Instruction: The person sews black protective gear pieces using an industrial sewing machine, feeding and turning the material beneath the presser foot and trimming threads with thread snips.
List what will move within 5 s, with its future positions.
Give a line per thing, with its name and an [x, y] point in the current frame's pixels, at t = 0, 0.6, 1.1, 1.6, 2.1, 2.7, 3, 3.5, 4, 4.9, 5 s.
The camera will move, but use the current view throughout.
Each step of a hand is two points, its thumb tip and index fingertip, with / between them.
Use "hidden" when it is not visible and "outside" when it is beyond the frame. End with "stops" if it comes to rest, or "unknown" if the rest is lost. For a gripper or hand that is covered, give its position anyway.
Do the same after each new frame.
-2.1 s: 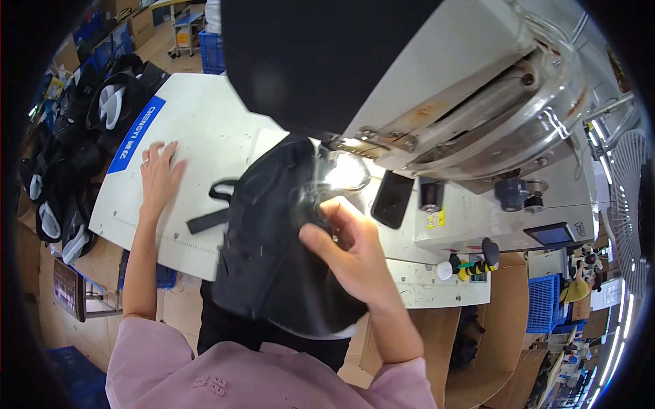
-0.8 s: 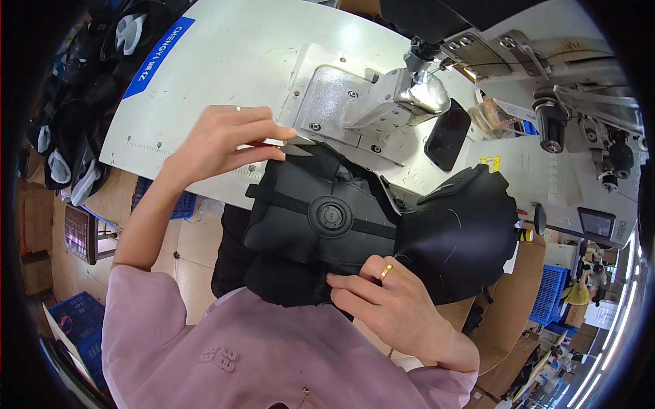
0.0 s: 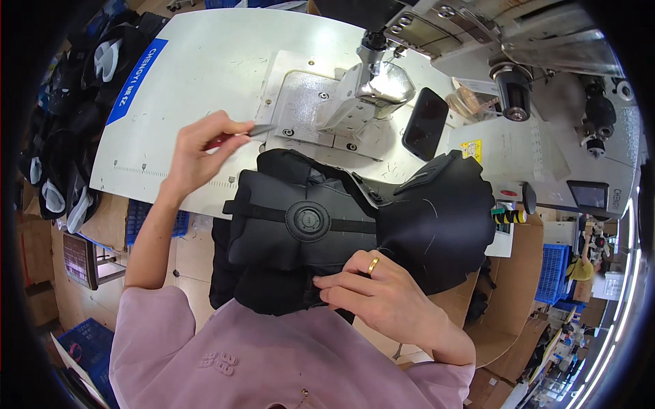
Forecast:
black padded gear piece with dial: [356, 227] [370, 229] [371, 227] [366, 228] [363, 233] hidden hidden hidden hidden hidden hidden
red thread snips: [237, 135] [347, 214] [330, 200] [316, 187] [314, 193] [194, 82] stops
black gear piece with white lining: [82, 199] [82, 199] [82, 199] [82, 199] [82, 199] [82, 199] [76, 199] [68, 194] [235, 139] [261, 200] [279, 195]
left hand: [248, 145]/[254, 126] [337, 228]/[349, 202] [338, 231]/[347, 214] [327, 192]/[323, 186] [323, 193]/[323, 190] [184, 125]/[169, 105] [82, 170]/[69, 175] [42, 220]/[47, 224] [108, 211]/[114, 189] [334, 166]/[293, 83] [345, 125]/[324, 71]
right hand: [338, 304]/[333, 296] [410, 230]/[462, 209] [411, 235]/[444, 227] [404, 240]/[438, 237] [401, 247]/[437, 247] [524, 320]/[538, 323] [531, 297]/[543, 307] [387, 204]/[407, 174] [251, 192]/[254, 127] [285, 206]/[298, 171] [317, 166]/[331, 164]

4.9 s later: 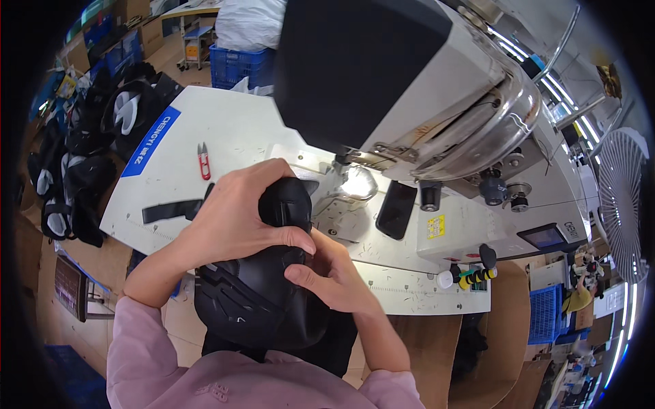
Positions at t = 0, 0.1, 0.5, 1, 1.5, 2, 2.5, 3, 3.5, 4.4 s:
black gear piece with white lining: [261, 271] [275, 268] [292, 244] [291, 238] [284, 242] [281, 243] [290, 243] [302, 242] [311, 241] [299, 230]
left hand: [314, 250]/[287, 188] [321, 221]/[308, 178] [327, 165]/[323, 165] [326, 162]/[334, 147] [314, 168]/[318, 154] [318, 167]/[322, 153] [310, 156]/[314, 149] [309, 152]/[315, 147] [313, 154]/[320, 146] [287, 305]/[301, 259]
right hand: [280, 275]/[289, 252] [303, 248]/[313, 247] [337, 216]/[340, 218] unknown

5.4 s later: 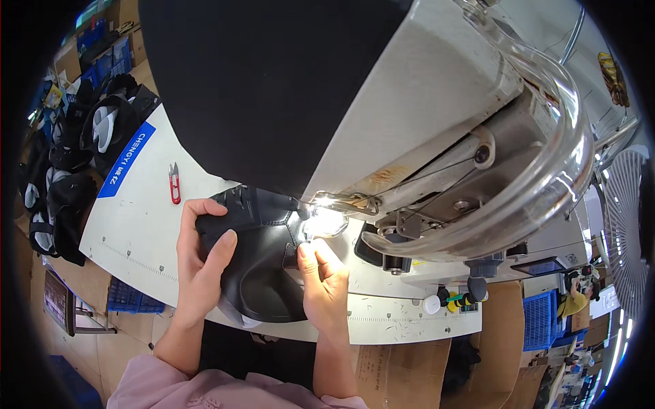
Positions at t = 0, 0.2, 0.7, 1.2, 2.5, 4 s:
black gear piece with white lining: [258, 254] [254, 253] [250, 249] [269, 264] [273, 258] [252, 237]
left hand: [233, 235]/[219, 211] [230, 220]/[218, 195] [229, 203]/[224, 183] [248, 260]/[233, 239] [266, 256]/[245, 244] [267, 190]/[272, 166]
right hand: [302, 253]/[293, 261] [297, 248]/[285, 252] [297, 243]/[285, 242] [316, 247]/[308, 251] [326, 244]/[326, 242] [283, 255]/[283, 248]

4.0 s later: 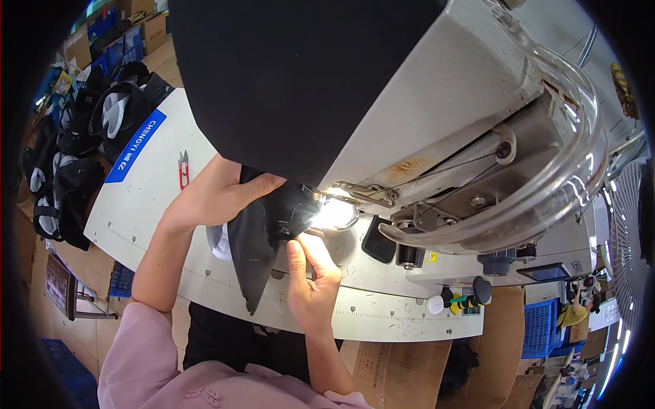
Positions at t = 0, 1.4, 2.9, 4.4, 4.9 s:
black gear piece with white lining: [261, 227] [274, 242] [280, 255] [280, 261] [282, 263]
left hand: [278, 180]/[285, 157] [268, 197]/[262, 157] [299, 219]/[288, 186] [326, 244]/[292, 211] [301, 237]/[289, 219]
right hand: [291, 246]/[291, 240] [308, 254]/[307, 239] [309, 257]/[303, 263] [300, 291]/[289, 301] [309, 290]/[293, 302]

